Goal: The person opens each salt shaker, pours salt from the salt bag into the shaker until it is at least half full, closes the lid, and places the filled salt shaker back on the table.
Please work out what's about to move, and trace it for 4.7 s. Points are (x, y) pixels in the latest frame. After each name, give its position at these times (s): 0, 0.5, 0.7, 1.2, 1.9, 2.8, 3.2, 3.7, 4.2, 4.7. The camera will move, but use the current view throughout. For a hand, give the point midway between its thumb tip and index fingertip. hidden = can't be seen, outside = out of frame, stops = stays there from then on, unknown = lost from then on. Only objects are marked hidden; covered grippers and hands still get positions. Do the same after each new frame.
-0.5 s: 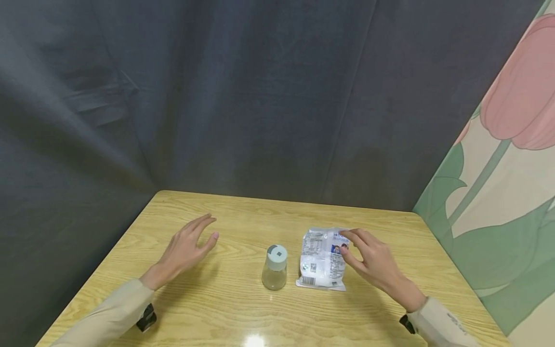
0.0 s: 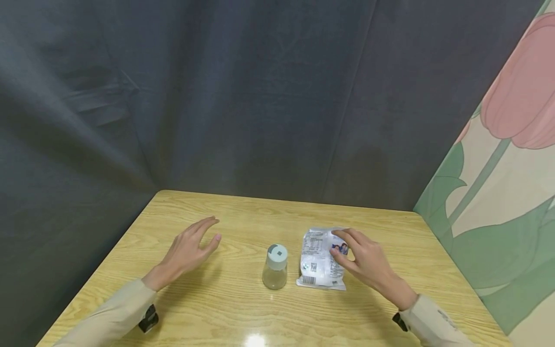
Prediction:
left hand: (225, 229) (228, 230) (229, 232) (231, 234) (236, 237) (240, 242) (247, 249) (254, 253) (264, 259) (279, 266)
right hand: (338, 242) (331, 242) (328, 242) (322, 246) (311, 248) (291, 249) (284, 251) (278, 251) (278, 252) (278, 258)

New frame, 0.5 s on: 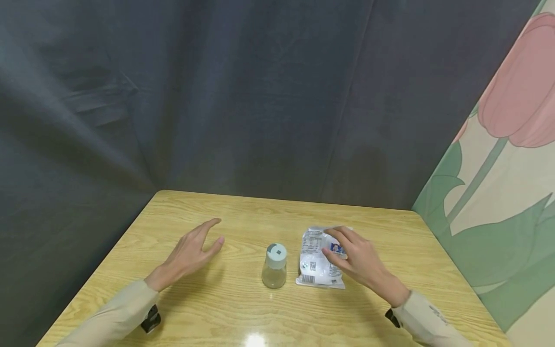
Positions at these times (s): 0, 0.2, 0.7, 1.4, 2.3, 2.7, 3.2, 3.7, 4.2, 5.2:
left hand: (227, 230) (228, 232) (230, 233) (235, 237) (240, 242) (246, 249) (254, 252) (263, 258) (279, 265) (292, 262)
right hand: (330, 241) (327, 241) (321, 245) (310, 247) (290, 248) (283, 250) (277, 251) (277, 252) (278, 257) (278, 256)

